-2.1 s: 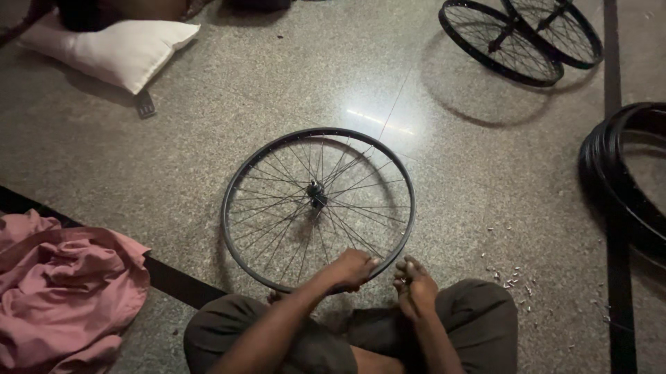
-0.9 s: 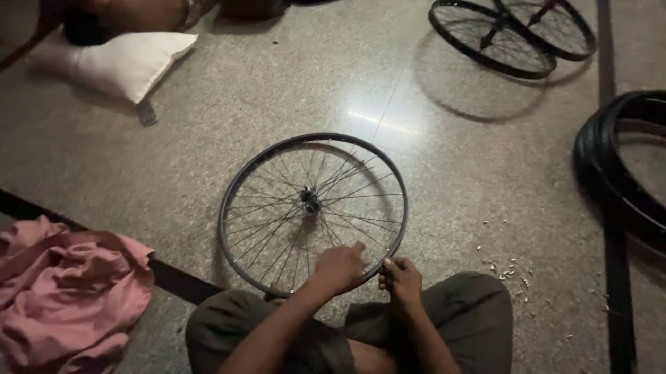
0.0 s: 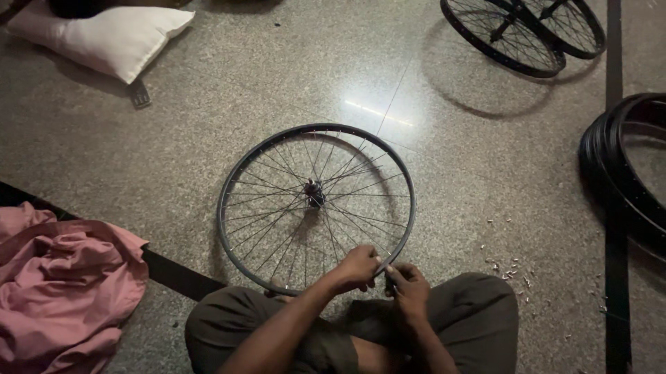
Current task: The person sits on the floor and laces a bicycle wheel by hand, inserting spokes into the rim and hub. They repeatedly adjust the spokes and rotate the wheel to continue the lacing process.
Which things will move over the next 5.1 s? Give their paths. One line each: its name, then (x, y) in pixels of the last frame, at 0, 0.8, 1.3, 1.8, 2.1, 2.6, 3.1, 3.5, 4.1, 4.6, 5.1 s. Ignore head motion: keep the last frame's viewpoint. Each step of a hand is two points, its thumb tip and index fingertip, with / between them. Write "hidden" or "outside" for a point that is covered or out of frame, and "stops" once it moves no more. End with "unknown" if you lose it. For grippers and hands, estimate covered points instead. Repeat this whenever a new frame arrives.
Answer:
left hand: (380, 259)/(377, 265) (375, 257)/(374, 264) (374, 259)/(371, 268) (377, 255)/(375, 263) (375, 256)/(375, 264) (370, 261)/(369, 268) (370, 261)/(361, 262) (364, 256)/(362, 253) (372, 260)/(368, 259) (374, 257)/(366, 261) (371, 264)/(366, 264)
right hand: (391, 269)/(391, 269) (376, 275)/(379, 272) (378, 271)/(380, 268) (379, 269)/(380, 264) (379, 270)/(381, 265) (374, 268)/(377, 268) stops

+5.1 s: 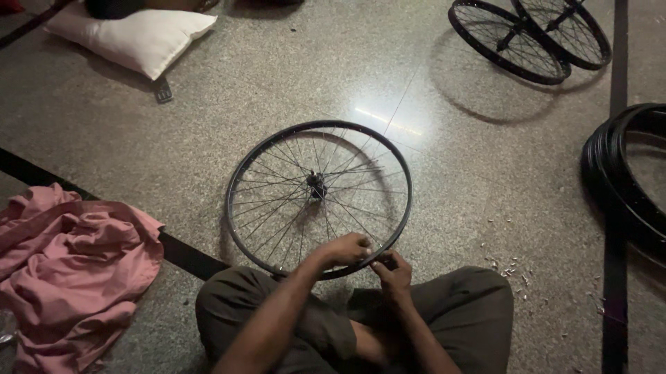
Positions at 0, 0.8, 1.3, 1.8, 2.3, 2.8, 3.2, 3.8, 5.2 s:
partly laced bicycle wheel: (317, 197) (312, 196) (317, 192) (315, 190) (354, 217) (354, 217) (354, 220) (358, 219) (348, 209)
left hand: (372, 255)/(367, 256) (353, 256)/(351, 250) (362, 256)/(362, 256) (368, 257)/(359, 256) (374, 299)/(378, 295) (372, 314)/(369, 311) (372, 311)/(368, 307) (370, 318)/(363, 315) (340, 153)/(340, 143)
right hand: (374, 263)/(376, 258) (366, 267)/(371, 264) (368, 265)/(371, 260) (372, 264)/(374, 263) (373, 220)/(379, 219) (329, 186)/(331, 184) (327, 184)/(330, 183) (334, 187)/(338, 187) (354, 219)/(368, 195)

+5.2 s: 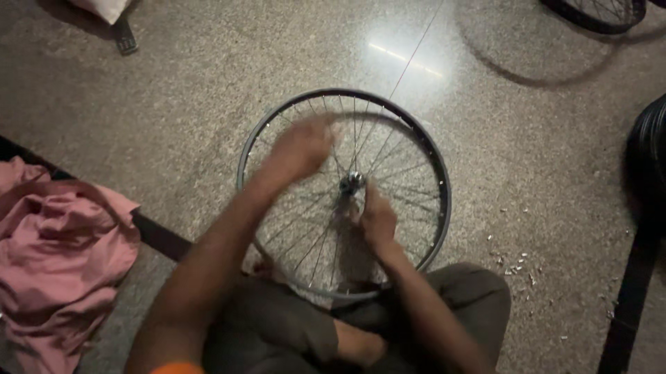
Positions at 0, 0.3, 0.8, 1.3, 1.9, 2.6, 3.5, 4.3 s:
partly laced bicycle wheel: (346, 193) (335, 189) (329, 189) (324, 189) (334, 190) (339, 179) stops
small metal wrench: (359, 203) (350, 215) (346, 213) (346, 213) (346, 213) (345, 206) (355, 205) (351, 204)
left hand: (333, 136)/(335, 120) (357, 65)/(347, 57) (356, 80)/(337, 86) (433, 126)/(421, 122) (275, 99)/(275, 90) (345, 229)/(343, 222) (364, 210)/(364, 208) (362, 215)/(362, 211)
right hand: (352, 204)/(369, 177) (345, 213)/(363, 185) (341, 216)/(360, 185) (340, 219)/(352, 201) (339, 215)/(358, 185) (342, 197)/(368, 170) (367, 205)/(375, 208) (385, 187)/(388, 181)

